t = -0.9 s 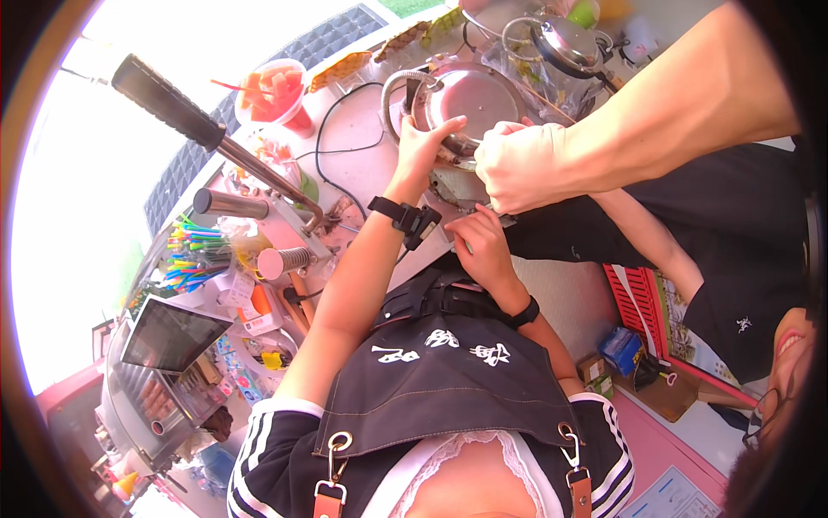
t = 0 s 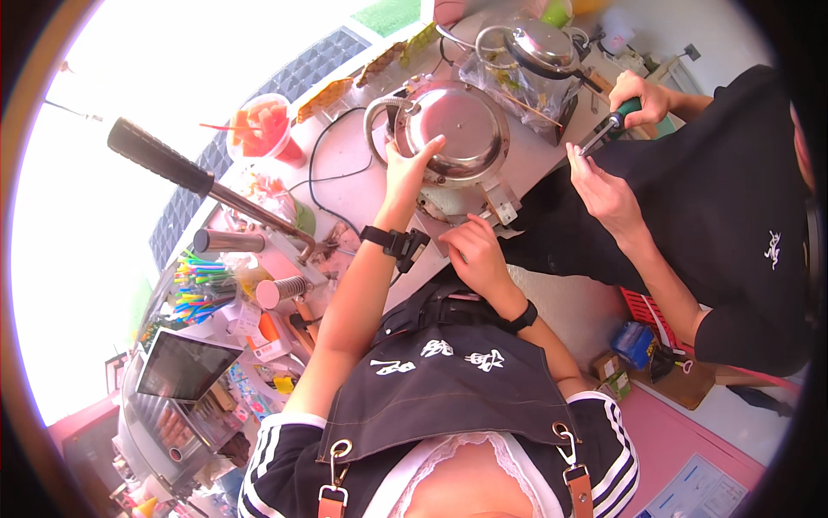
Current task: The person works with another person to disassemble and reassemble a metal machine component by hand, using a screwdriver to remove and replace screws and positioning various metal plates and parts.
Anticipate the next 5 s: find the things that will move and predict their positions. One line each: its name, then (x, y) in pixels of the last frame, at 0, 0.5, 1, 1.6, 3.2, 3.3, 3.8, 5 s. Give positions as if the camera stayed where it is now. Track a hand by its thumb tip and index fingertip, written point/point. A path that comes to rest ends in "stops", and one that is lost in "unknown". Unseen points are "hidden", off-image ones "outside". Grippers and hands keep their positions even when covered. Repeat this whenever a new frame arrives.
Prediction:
round steel machine lid with flexible conduit: (452, 132) (448, 133) (448, 134) (450, 156) (449, 132) stops
left hand: (439, 134)/(413, 134) (451, 144)/(394, 140) (447, 143)/(394, 134) (432, 150)/(423, 154) (426, 165)/(406, 146) (430, 161)/(409, 144) (402, 134)/(410, 135) (425, 125)/(417, 127)
right hand: (452, 241)/(445, 236) (495, 219)/(492, 205) (482, 206)/(493, 175) (484, 228)/(493, 191) (485, 200)/(492, 166) (486, 199)/(493, 165) (486, 195)/(489, 168) (481, 196)/(485, 175)

